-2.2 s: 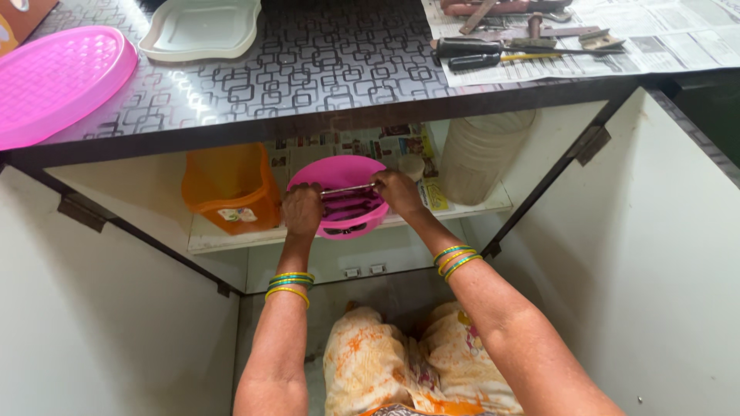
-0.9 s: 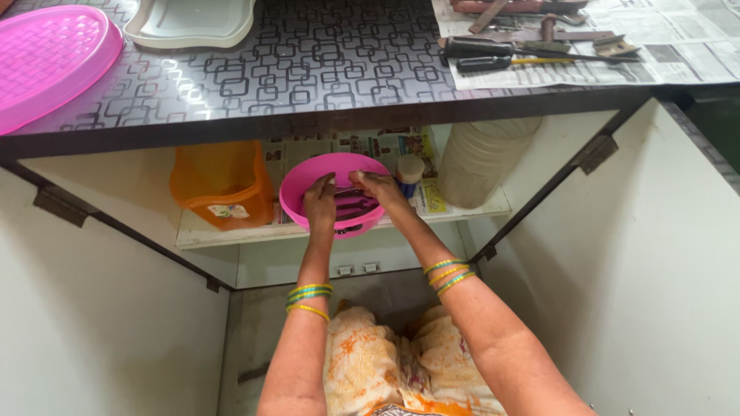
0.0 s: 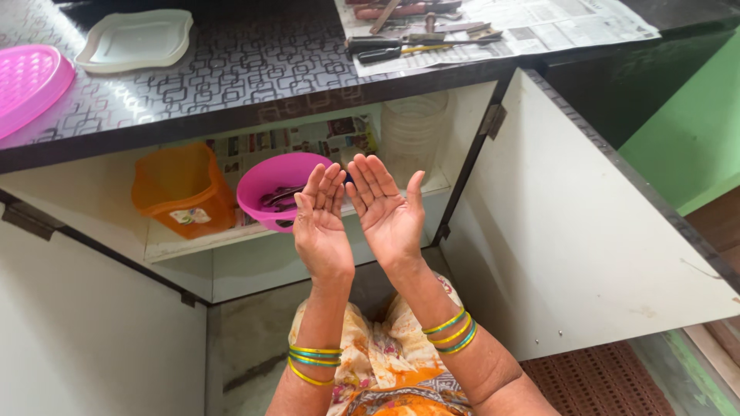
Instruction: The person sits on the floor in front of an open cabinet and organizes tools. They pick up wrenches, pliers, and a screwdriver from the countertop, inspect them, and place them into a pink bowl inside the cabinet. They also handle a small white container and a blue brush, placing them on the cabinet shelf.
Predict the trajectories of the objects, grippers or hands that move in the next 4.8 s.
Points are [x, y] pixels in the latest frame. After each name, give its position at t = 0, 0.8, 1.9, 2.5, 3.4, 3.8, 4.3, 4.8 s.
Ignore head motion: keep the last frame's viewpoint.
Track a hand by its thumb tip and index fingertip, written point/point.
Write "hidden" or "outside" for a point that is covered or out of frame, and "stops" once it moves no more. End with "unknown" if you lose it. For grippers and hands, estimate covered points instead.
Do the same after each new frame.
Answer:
small flat metal plate: [483, 34] [483, 34] hidden [436, 33] [428, 36] [425, 95] [436, 121] [427, 130]
clear plastic jar: [413, 136] [413, 136] [413, 136] [413, 136] [413, 136] [413, 136] [417, 150] [415, 161]
left hand: [294, 196]/[319, 166] [374, 86]/[386, 61] [395, 66]/[396, 39] [402, 62]/[396, 40] [415, 52]/[410, 12] [401, 108]/[397, 100] [407, 143]/[413, 124] [404, 162]/[408, 161]
right hand: [424, 171]/[371, 157] [493, 86]/[439, 61] [435, 51]/[431, 43] [447, 34]/[446, 30] [448, 38]/[445, 34] [443, 100]/[441, 93] [453, 121]/[448, 116] [442, 126]/[441, 124]

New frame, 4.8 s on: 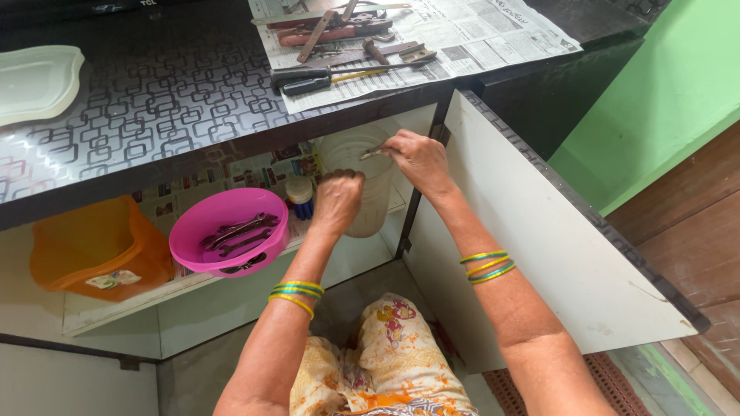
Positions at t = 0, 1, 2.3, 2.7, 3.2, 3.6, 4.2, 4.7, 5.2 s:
clear plastic jar: [363, 185] [370, 208] [361, 175] [360, 176] [363, 187] stops
large black-handled screwdriver: [327, 73] [327, 73] [327, 73] [324, 74] [331, 63] [338, 34] [374, 70] [380, 126] [385, 126]
left hand: [352, 187]/[356, 185] [377, 251]/[377, 244] [345, 171]/[349, 167] [351, 177]/[357, 166] [337, 115]/[320, 95] [339, 122]/[317, 97] [338, 118]/[326, 89] [385, 139]/[378, 98] [392, 142]/[382, 105]
right hand: [386, 150]/[385, 148] [370, 211]/[371, 211] [362, 88]/[353, 75] [355, 75]/[344, 67] [359, 75]/[355, 62] [365, 54]/[362, 43] [392, 101]/[389, 87] [387, 156]/[381, 146] [384, 146]/[382, 136]

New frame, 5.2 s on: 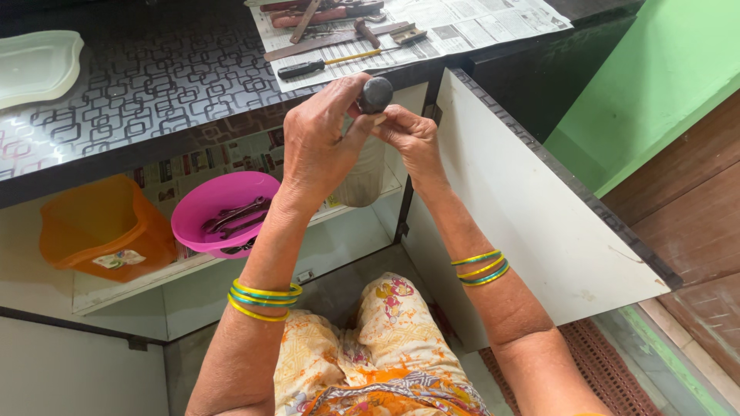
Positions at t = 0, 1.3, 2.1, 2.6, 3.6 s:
clear plastic jar: [362, 176] [360, 158] [352, 161] [354, 157] [345, 171]
large black-handled screwdriver: [372, 102] [366, 155] [345, 124] hidden hidden
left hand: [378, 117]/[367, 79] [363, 159]/[361, 151] [341, 151]/[345, 139] [347, 157]/[342, 133] [299, 129]/[313, 98]
right hand: [375, 126]/[373, 115] [373, 172]/[366, 169] [361, 150]/[351, 136] [364, 139]/[359, 126] [427, 108]/[374, 81]

